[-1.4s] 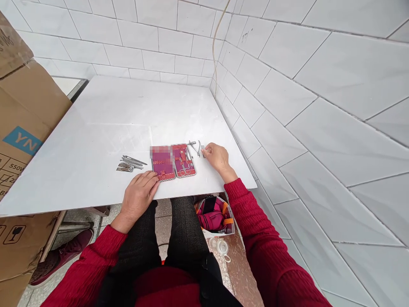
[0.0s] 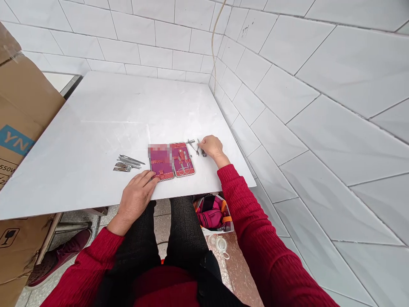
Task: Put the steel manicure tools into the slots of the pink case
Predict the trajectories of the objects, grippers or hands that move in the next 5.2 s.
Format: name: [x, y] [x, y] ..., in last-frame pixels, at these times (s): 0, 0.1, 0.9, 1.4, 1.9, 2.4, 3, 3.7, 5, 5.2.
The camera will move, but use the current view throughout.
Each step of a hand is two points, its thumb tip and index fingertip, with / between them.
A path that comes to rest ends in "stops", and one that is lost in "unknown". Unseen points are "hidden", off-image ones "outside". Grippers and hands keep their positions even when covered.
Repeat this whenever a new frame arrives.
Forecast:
small steel scissors: [182, 159] [182, 159] [182, 159] [182, 159] [182, 159] [182, 159] [183, 161] [205, 160] [201, 157] [201, 157]
short steel manicure tool: hidden hidden [185, 156] [185, 154] [194, 141] [190, 144] [191, 146] [191, 146] hidden hidden
right hand: [200, 145]/[202, 149] [199, 143]/[202, 147] [187, 156]/[186, 153] [183, 153]/[185, 156] [196, 139]/[196, 143] [194, 148]/[192, 152] [191, 170]/[189, 173] [212, 168]/[212, 166] [136, 167]/[129, 169] [131, 166]/[124, 170]

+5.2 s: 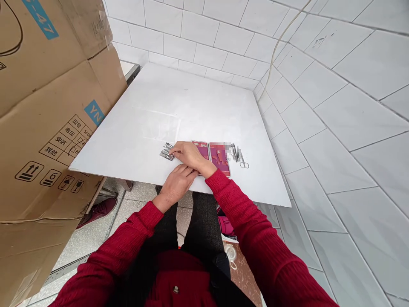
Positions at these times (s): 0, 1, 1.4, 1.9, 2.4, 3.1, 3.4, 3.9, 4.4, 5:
slim steel manicure stick: [170, 148] [171, 149] [174, 148] [174, 148] [174, 149] [174, 148] [172, 145] [184, 142] [192, 146] [191, 148]
right hand: [176, 152]/[168, 154] [174, 152]/[171, 155] [178, 148]/[175, 151] [177, 149]/[175, 152] [179, 149]/[178, 153] [174, 151]/[175, 155] [173, 152]/[173, 152] [187, 145]/[183, 145] [194, 143]/[192, 137] [197, 143]/[191, 142]

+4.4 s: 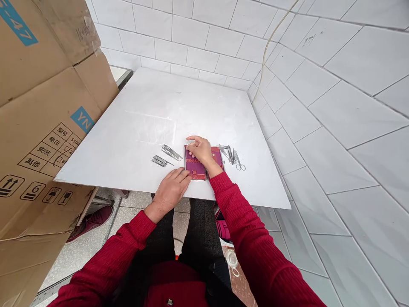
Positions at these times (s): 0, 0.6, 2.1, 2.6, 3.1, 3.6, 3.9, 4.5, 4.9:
flat steel cuticle pusher: [171, 153] [171, 153] [171, 153] [169, 154] [166, 153] [168, 153] [181, 144] [190, 147] [189, 150]
right hand: [187, 147]/[185, 141] [191, 146]/[185, 146] [173, 156]/[172, 161] [174, 154]/[173, 158] [169, 159]/[169, 161] [173, 161]/[172, 163] [186, 150]/[184, 152] [192, 151]/[187, 138] [191, 148]/[188, 138]

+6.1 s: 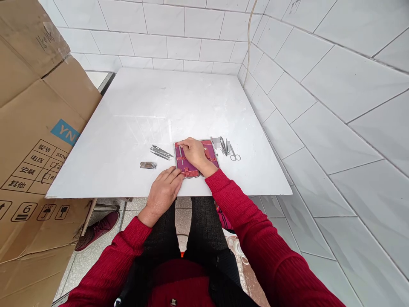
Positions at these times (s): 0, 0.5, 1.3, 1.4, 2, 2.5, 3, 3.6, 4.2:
right hand: [184, 145]/[176, 146] [186, 145]/[178, 146] [180, 147]/[183, 150] [181, 147]/[183, 150] [183, 153]/[181, 153] [177, 152]/[174, 150] [182, 140]/[181, 145] [178, 144]/[176, 139] [178, 143]/[176, 141]

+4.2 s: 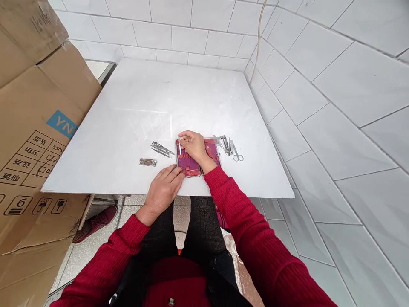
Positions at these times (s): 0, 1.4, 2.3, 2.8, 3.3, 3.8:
slim steel nail file: [163, 148] [163, 148] [157, 148] [155, 146] [183, 141] [182, 146]
right hand: [180, 140]/[177, 137] [185, 143]/[177, 145] [160, 152]/[163, 156] [157, 156]/[156, 156] [182, 143]/[179, 136] [184, 141]/[180, 132]

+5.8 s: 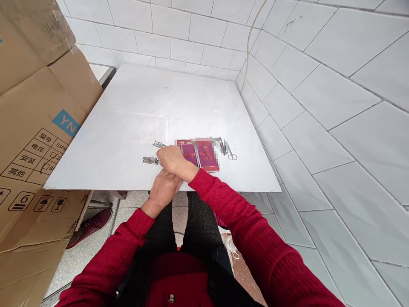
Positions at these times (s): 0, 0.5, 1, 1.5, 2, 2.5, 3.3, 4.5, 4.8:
flat steel tweezers: [159, 144] [159, 144] [159, 144] [158, 146] [158, 146] [158, 146] [160, 146] [180, 144] [188, 141]
left hand: [182, 177]/[182, 179] [182, 177]/[185, 177] [182, 177]/[187, 171] stops
right hand: [164, 159]/[160, 163] [167, 154]/[166, 155] [168, 147]/[168, 152] [167, 146]/[168, 150] [166, 146]/[168, 151] [166, 145]/[167, 148] [166, 146]/[166, 147] [181, 143]/[182, 142] [184, 143]/[186, 137]

